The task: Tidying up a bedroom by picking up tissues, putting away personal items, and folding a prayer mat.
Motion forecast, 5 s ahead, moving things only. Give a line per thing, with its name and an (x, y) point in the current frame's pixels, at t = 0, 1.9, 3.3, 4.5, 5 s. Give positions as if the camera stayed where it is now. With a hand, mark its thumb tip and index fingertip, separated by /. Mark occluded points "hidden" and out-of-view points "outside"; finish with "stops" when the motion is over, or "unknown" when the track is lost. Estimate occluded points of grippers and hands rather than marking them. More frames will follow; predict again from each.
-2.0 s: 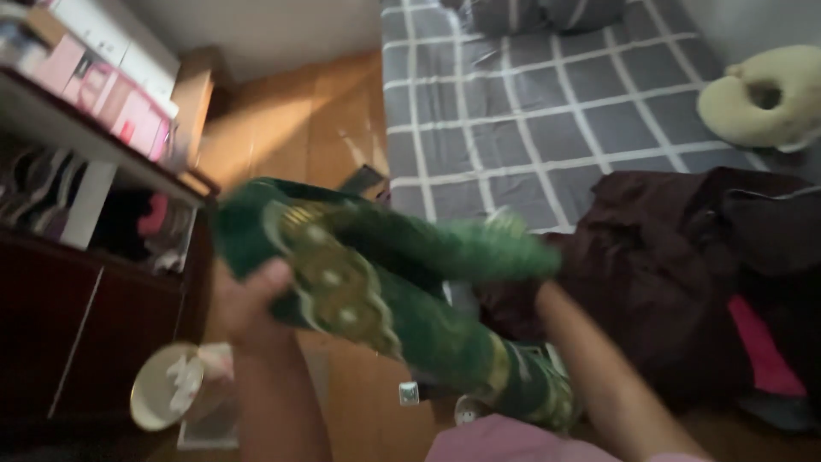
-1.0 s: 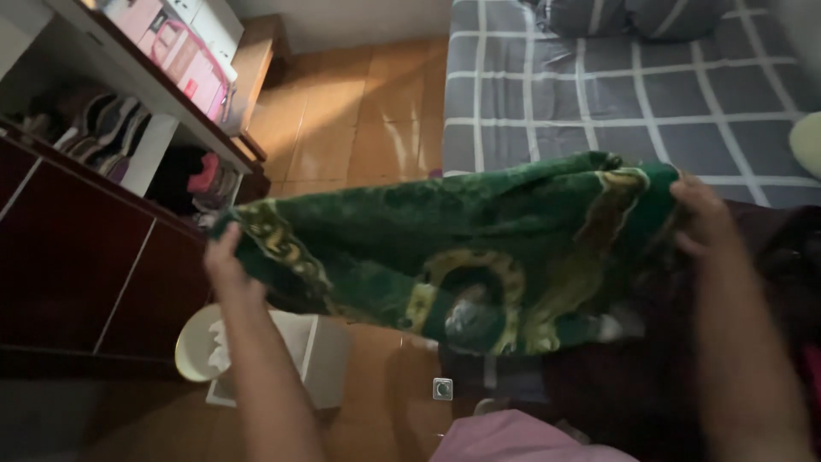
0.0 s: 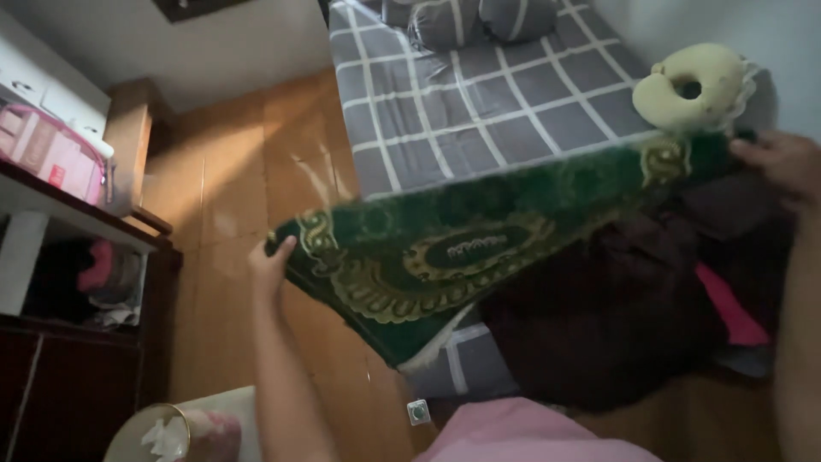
green and gold prayer mat: (468, 237) (582, 216) (537, 313) (555, 267) (560, 247)
left hand: (290, 234)/(289, 232) (314, 246)/(309, 243) (401, 324)/(396, 331) (352, 218)/(341, 214) (329, 220)/(333, 211)
right hand: (734, 137)/(733, 144) outside (736, 344)/(746, 348) outside outside

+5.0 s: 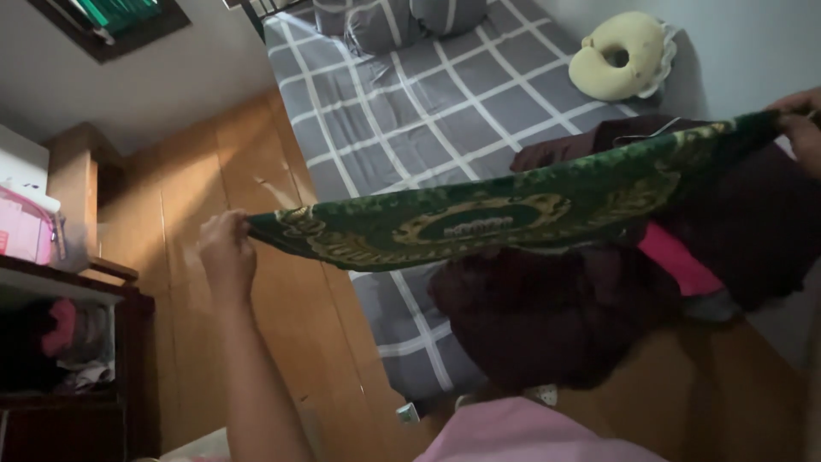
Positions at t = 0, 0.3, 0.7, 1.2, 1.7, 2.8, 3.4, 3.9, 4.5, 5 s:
green and gold prayer mat: (488, 221) (491, 221) (500, 280) (514, 291) (498, 291) (544, 244) (449, 234) (416, 223) (367, 215) (424, 135)
left hand: (241, 224)/(243, 215) (245, 217)/(243, 211) (274, 223)/(263, 218) (437, 186)/(440, 179) (490, 210)/(492, 173) (421, 290)/(420, 277) (328, 201)/(321, 187) (301, 207)/(296, 195) (326, 251)/(311, 216) (295, 287)/(300, 282)
right hand: (770, 116)/(764, 125) (795, 103)/(785, 112) (770, 151)/(763, 162) (589, 196)/(579, 190) (516, 202)/(501, 155) (572, 148)/(568, 134) (585, 160)/(588, 152) (541, 126)/(543, 117) (379, 157)/(364, 142) (467, 4)/outside

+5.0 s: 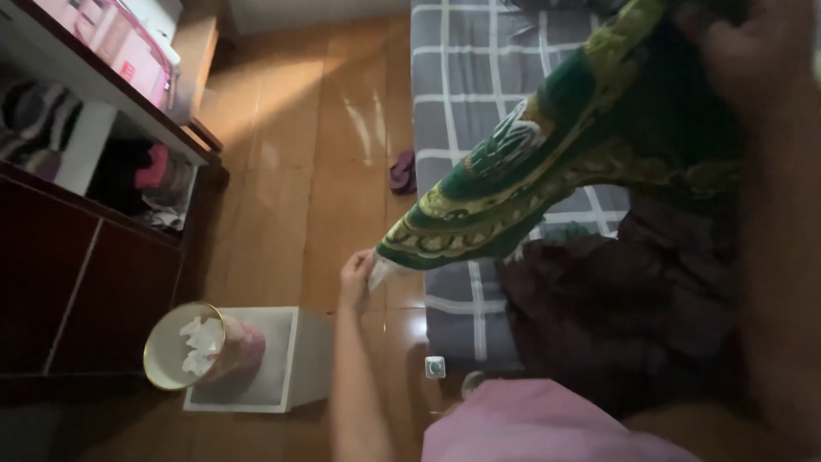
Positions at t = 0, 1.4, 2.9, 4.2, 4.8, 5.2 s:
green and gold prayer mat: (571, 148) (455, 174) (488, 275) (467, 195) (483, 237) (488, 232)
left hand: (372, 253)/(376, 250) (369, 161)/(357, 152) (448, 283)/(432, 270) (408, 243)/(406, 233) (435, 253)/(429, 264) (439, 272)/(429, 270)
right hand: (709, 27)/(702, 11) (571, 114)/(569, 97) (547, 285)/(556, 276) (533, 208)/(531, 216) (537, 238)/(537, 242) (550, 259)/(552, 272)

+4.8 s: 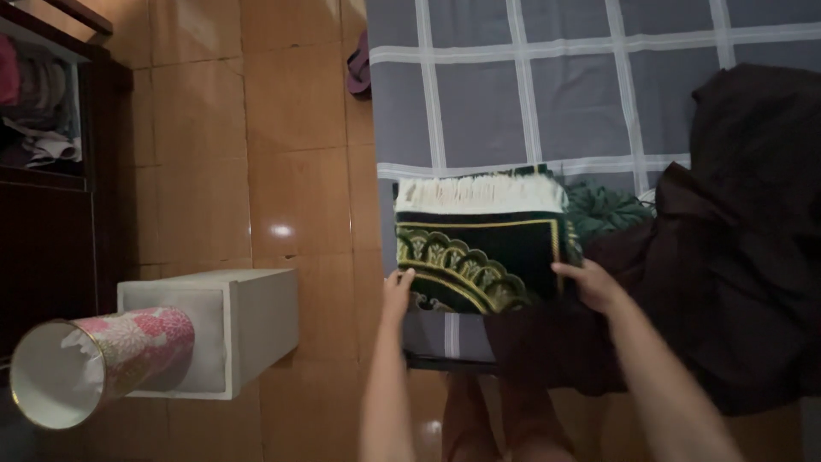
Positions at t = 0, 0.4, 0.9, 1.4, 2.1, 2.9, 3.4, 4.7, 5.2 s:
green and gold prayer mat: (481, 250) (488, 239) (482, 245) (485, 222) (485, 219) (476, 223) (473, 239) (501, 267) (501, 267)
bunch of green scrunchies: (603, 208) (603, 208) (603, 208) (603, 208) (603, 208) (603, 208) (603, 208) outside outside
left hand: (414, 270)/(406, 276) (418, 294)/(406, 284) (423, 324)/(410, 284) (422, 208)/(396, 199) (409, 207)/(400, 220) (404, 212)/(389, 215) (414, 248)/(398, 246) outside outside
right hand: (559, 265)/(556, 266) (571, 289)/(569, 298) (568, 274)/(563, 285) (554, 181)/(565, 171) (541, 175)/(549, 163) (527, 180)/(535, 160) (604, 232)/(619, 207) (458, 452)/(436, 456) outside

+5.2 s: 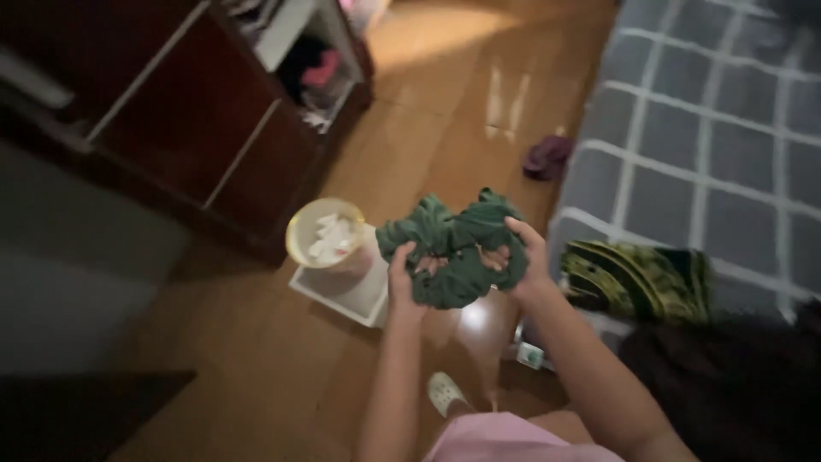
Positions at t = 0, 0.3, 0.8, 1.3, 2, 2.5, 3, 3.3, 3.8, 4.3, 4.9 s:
bunch of green scrunchies: (454, 250) (400, 240) (406, 105) (449, 4) outside outside outside outside outside outside outside
left hand: (411, 246)/(419, 261) (359, 245)/(367, 261) (371, 111)/(376, 121) (424, 9)/(424, 15) outside outside outside outside outside outside outside
right hand: (512, 218)/(510, 240) (461, 198)/(461, 216) (459, 69)/(456, 82) outside outside outside outside outside outside outside outside

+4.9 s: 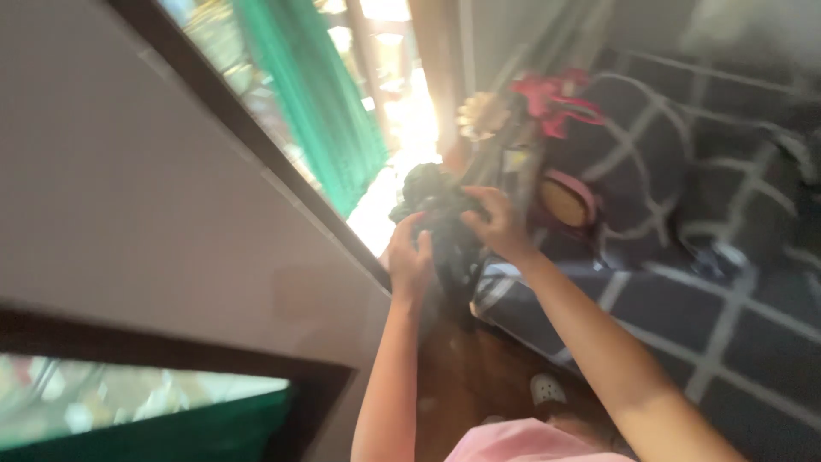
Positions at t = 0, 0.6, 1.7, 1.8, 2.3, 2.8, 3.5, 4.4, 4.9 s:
bunch of green scrunchies: (436, 208) (380, 283) hidden hidden hidden hidden hidden hidden hidden
left hand: (426, 234)/(421, 213) (591, 296)/(603, 287) outside outside outside outside outside outside outside
right hand: (467, 214)/(470, 188) (746, 315)/(741, 306) outside outside outside outside outside outside outside

